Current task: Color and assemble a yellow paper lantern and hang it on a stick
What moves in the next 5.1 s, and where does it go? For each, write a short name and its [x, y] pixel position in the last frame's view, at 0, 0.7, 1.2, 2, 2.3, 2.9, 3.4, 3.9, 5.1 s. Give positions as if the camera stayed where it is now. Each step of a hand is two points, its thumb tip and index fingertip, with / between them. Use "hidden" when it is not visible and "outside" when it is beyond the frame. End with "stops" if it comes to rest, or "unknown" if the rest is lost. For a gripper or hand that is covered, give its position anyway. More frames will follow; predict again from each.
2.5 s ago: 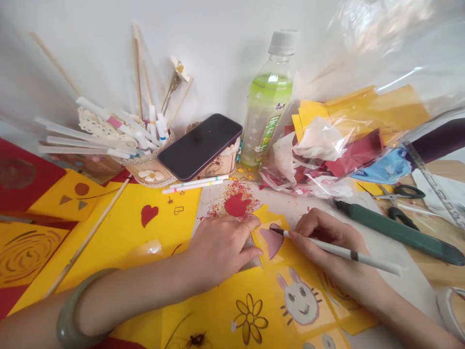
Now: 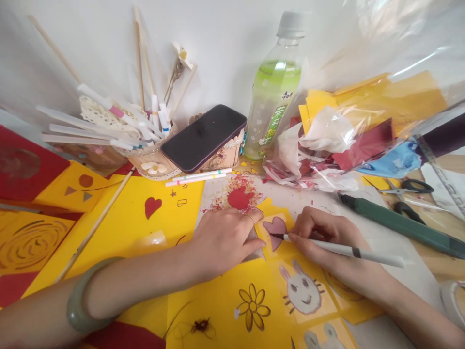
white marker pen with black tip: [339, 249] [345, 256] [347, 261] [430, 239] [415, 263] [379, 276] [410, 334] [122, 129] hidden
small white marker cap: hidden hidden hidden [238, 210] [254, 227] [276, 262] hidden hidden hidden
left hand: [262, 240]/[259, 218] [259, 240]/[260, 217] [262, 240]/[261, 216] [242, 212]/[255, 210] [266, 231]/[270, 215] [295, 275]/[299, 241] [312, 344]/[336, 306] unknown
right hand: [290, 232]/[310, 247] [294, 242]/[316, 255] [294, 249]/[316, 261] [353, 209]/[372, 227] [388, 232]/[366, 247] [349, 255]/[361, 283] [357, 277]/[356, 327] [366, 223]/[334, 218] [353, 246]/[336, 232]

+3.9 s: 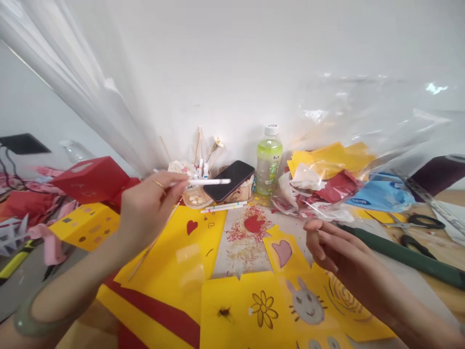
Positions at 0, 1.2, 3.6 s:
yellow cross-shaped paper lantern cutout: [305, 302] [305, 302] outside
left hand: [187, 182]/[189, 181] [234, 252]/[239, 248] [234, 329]/[258, 261]
right hand: [316, 231]/[306, 232] [349, 270]/[338, 260] outside

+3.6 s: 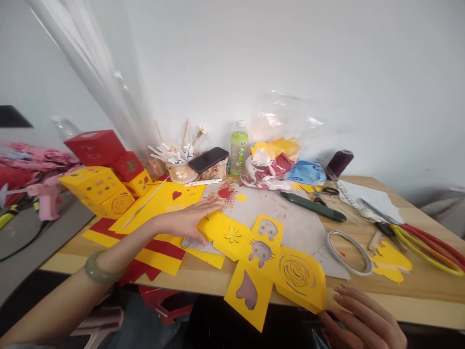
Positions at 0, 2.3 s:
yellow cross-shaped paper lantern cutout: [260, 253] [253, 224]
left hand: [207, 241]/[226, 206] [245, 164]/[255, 165]
right hand: [332, 306]/[332, 311] [271, 290]/[252, 274]

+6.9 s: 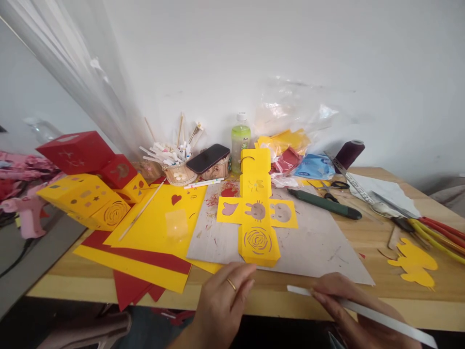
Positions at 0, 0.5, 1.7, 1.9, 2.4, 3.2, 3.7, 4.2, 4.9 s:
roll of white double-sided tape: [378, 318] [327, 260] [305, 263] [303, 263] [302, 257] [318, 256] [329, 266] [327, 273] [328, 281]
left hand: [248, 279]/[258, 269] [248, 272]/[262, 259] [241, 273]/[260, 257] [245, 275]/[260, 258] [244, 274]/[259, 259] [245, 270]/[258, 257] [245, 272]/[258, 259] [248, 275]/[259, 260] [270, 257]/[265, 259]
right hand: [315, 293]/[314, 294] [286, 250]/[289, 256] [268, 255]/[269, 261] [269, 256]/[268, 263] [268, 253]/[267, 259] [280, 248]/[288, 257] [290, 250]/[292, 258] [291, 252]/[290, 257] [290, 252]/[285, 254]

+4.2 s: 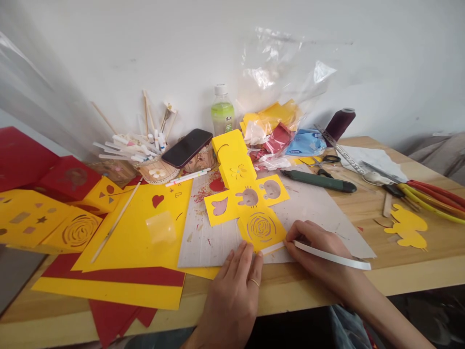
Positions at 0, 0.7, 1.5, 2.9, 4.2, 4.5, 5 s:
yellow cross-shaped paper lantern cutout: [247, 198] [246, 200] [245, 202] [242, 195] [245, 215] [246, 213] [246, 209]
roll of white double-sided tape: [333, 257] [336, 266] [343, 274] [329, 220] [331, 234] [328, 239] [326, 240]
left hand: [250, 276]/[260, 255] [271, 249]/[266, 251] [276, 243]/[266, 249] [270, 218]/[267, 226] [256, 225]/[263, 222] [257, 224]/[265, 221] [262, 223]/[268, 217]
right hand: [293, 239]/[292, 245] [292, 240]/[287, 243] [296, 247]/[288, 251] [287, 222]/[281, 209] [293, 219]/[283, 220] [296, 229]/[285, 226] [297, 234]/[285, 229]

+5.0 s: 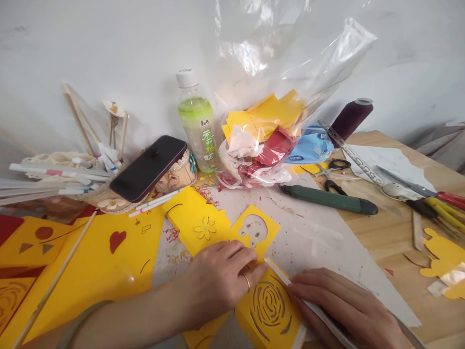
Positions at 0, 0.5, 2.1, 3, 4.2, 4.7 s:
roll of white double-sided tape: [356, 330] [343, 324] outside outside outside [384, 294]
left hand: [257, 273]/[264, 263] [259, 269]/[265, 261] [257, 280]/[259, 272] [260, 282]/[262, 271] [288, 305]/[287, 293] [288, 310]/[283, 304]
right hand: [307, 302]/[290, 296] [304, 294]/[288, 292] [336, 314]/[309, 305] [331, 310]/[311, 313] [338, 308]/[320, 319] [317, 278]/[313, 294]

